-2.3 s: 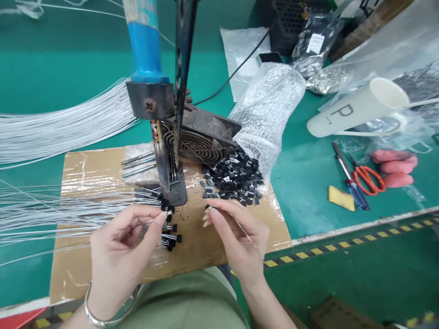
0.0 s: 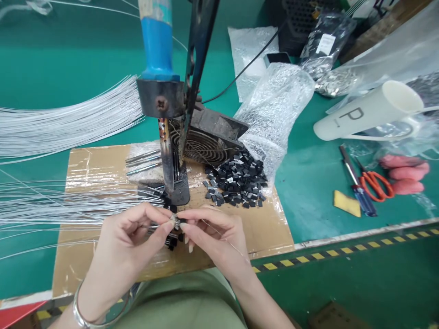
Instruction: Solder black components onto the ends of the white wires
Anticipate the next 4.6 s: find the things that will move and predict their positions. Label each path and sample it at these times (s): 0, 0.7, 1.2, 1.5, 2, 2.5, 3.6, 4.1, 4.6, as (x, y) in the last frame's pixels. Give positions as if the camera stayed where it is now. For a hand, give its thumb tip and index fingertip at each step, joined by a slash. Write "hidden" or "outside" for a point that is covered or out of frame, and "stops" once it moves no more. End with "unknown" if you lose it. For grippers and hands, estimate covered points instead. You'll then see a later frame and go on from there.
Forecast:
small black component: (182, 222) (177, 206) (176, 202) (175, 199) stops
white wires with connector end: (157, 227) (153, 212) (153, 207) (151, 204) stops
thin silver solder wire: (228, 241) (217, 241) (210, 238) (210, 233) (210, 233) (210, 233) (209, 236) stops
left hand: (173, 225)/(172, 230) (168, 208)/(166, 213) (167, 203)/(166, 208) (166, 202)/(164, 207) (164, 199)/(163, 203) (163, 201)/(162, 203) (164, 202)/(162, 204) stops
right hand: (179, 230)/(177, 219) (201, 216)/(204, 236) (187, 216)/(193, 227) (186, 214)/(193, 224) (187, 213)/(194, 225) (186, 214)/(191, 225) (184, 212)/(190, 224) stops

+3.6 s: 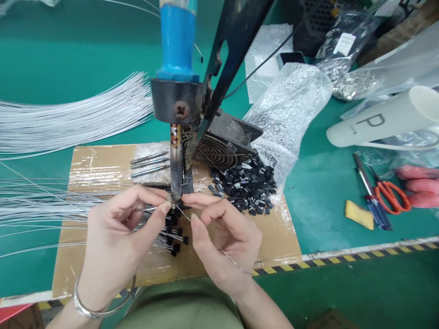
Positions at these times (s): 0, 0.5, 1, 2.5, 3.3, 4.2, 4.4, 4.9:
right hand: (189, 219)/(197, 233) (192, 219)/(196, 234) (190, 221)/(194, 235) (188, 222)/(194, 234) (189, 218)/(192, 233) (188, 218)/(190, 232) stops

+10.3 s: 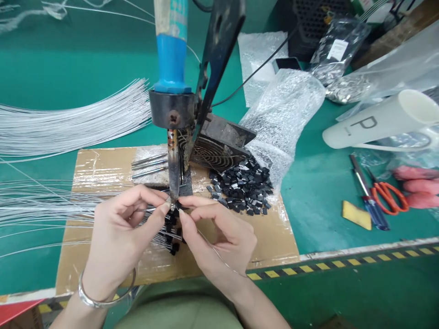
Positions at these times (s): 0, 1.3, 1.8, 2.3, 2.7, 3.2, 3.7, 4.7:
orange-handled scissors: (385, 193) (400, 194) (433, 204) (366, 234) (194, 310) (201, 298) (202, 296) (206, 282)
small black component: (178, 207) hidden (166, 233) (175, 232) (176, 231) (176, 231) (177, 231) (180, 224)
white wires with connector end: (152, 210) hidden (144, 239) (151, 241) (150, 241) (150, 243) (151, 242) (156, 234)
thin silver solder wire: (213, 249) hidden hidden hidden (199, 295) (202, 289) (202, 288) (203, 276)
right hand: (183, 217)/(184, 227) outside/(402, 206) outside unknown

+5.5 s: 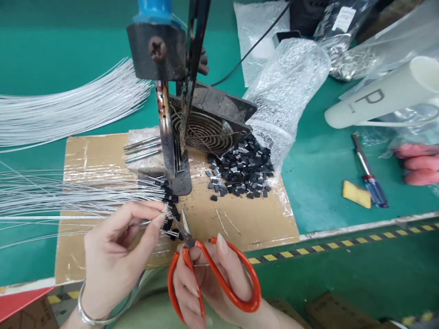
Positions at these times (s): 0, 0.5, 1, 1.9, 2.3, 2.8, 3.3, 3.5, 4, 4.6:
orange-handled scissors: (202, 263) (378, 204) (378, 155) stops
small black component: (174, 211) (167, 206) (166, 194) (176, 197) (185, 205) (181, 202) (178, 195) (177, 194) (176, 189) (175, 188)
white wires with connector end: (147, 222) (143, 213) (144, 200) (153, 203) (160, 212) (157, 208) (153, 202) (152, 201) (150, 198) (148, 196)
thin silver solder wire: (202, 265) hidden hidden hidden hidden (225, 233) (219, 233) (214, 222) (210, 225) (210, 225)
left hand: (160, 218)/(161, 221) (155, 210)/(155, 214) (157, 193)/(158, 197) (165, 199)/(165, 203) (174, 207)/(175, 213) (166, 206)/(166, 209) (166, 199)/(166, 203) (166, 196)/(165, 201) (168, 191)/(165, 196) (168, 190)/(164, 193)
right hand: (228, 223)/(193, 292) (332, 187)/(290, 229) (361, 177)/(334, 158) (200, 227)/(192, 266) (177, 225)/(178, 257) (218, 209)/(193, 216) (199, 203)/(204, 223) (194, 199)/(197, 212) (186, 200)/(192, 215) (187, 200)/(191, 214)

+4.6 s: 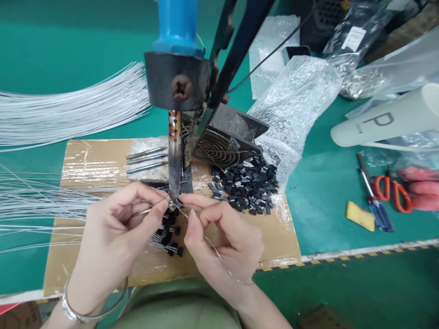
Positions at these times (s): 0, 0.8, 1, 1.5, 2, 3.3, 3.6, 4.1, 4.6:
white wires with connector end: (150, 210) (148, 211) (147, 211) (148, 211) (147, 210) (147, 210) (147, 211) (149, 213) (147, 220)
left hand: (170, 205)/(166, 208) (168, 207)/(164, 208) (167, 207)/(164, 208) (167, 206)/(165, 207) (166, 206)/(166, 208) (166, 207)/(166, 210) (165, 208)/(165, 211) (164, 209)/(165, 212) (157, 217)/(162, 220)

